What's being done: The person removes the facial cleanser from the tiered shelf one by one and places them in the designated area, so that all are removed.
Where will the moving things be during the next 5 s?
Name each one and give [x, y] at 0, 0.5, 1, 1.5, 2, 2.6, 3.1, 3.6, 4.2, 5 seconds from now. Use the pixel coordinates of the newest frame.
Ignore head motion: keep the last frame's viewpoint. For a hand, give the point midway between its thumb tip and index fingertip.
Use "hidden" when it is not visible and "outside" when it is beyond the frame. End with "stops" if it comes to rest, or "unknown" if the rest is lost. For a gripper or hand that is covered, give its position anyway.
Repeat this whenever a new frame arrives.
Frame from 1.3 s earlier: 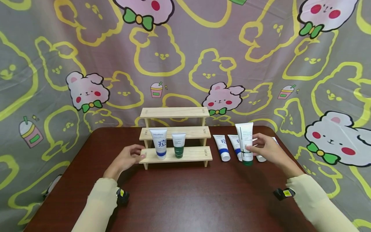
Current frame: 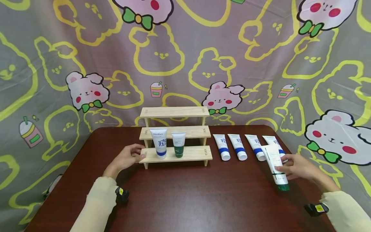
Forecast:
long white tube with green cap: [277, 168] [283, 177] [284, 182] [285, 183] stops
right hand: [278, 166] [282, 176] [284, 180] [286, 181] [287, 180] [281, 163] [257, 150] [233, 145] [205, 143] [181, 144]

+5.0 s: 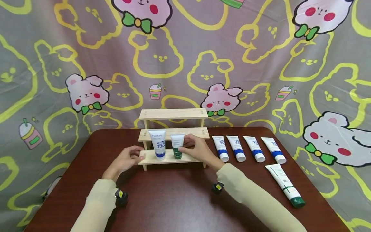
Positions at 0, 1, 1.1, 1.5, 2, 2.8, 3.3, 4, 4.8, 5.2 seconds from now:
short white and green tube: [177, 146] [194, 145] [197, 145] [206, 145] [214, 144] [228, 144] [239, 149] [252, 161] [259, 177] [260, 182]
right hand: [180, 145] [196, 144] [198, 143] [207, 143] [216, 143] [231, 144] [241, 147] [254, 158] [261, 174] [261, 178]

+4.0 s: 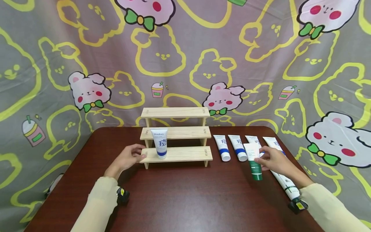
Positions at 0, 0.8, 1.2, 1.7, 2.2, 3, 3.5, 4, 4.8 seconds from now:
short white and green tube: [254, 161] [262, 177] [263, 182] stops
right hand: [256, 158] [263, 174] [263, 178] [264, 179] [265, 178] [250, 157] [214, 148] [186, 147] [166, 144]

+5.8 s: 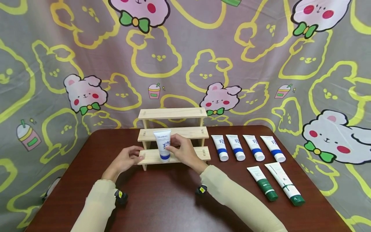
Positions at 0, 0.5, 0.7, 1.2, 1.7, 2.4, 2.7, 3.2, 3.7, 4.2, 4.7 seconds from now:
white tube with blue band: [163, 146] [172, 148] [176, 148] [188, 149] [196, 149] [217, 154] [224, 158] [232, 164] [237, 173] [240, 178] [243, 182]
right hand: [166, 145] [174, 146] [178, 147] [189, 147] [198, 147] [219, 151] [226, 155] [234, 160] [239, 170] [241, 174] [244, 176]

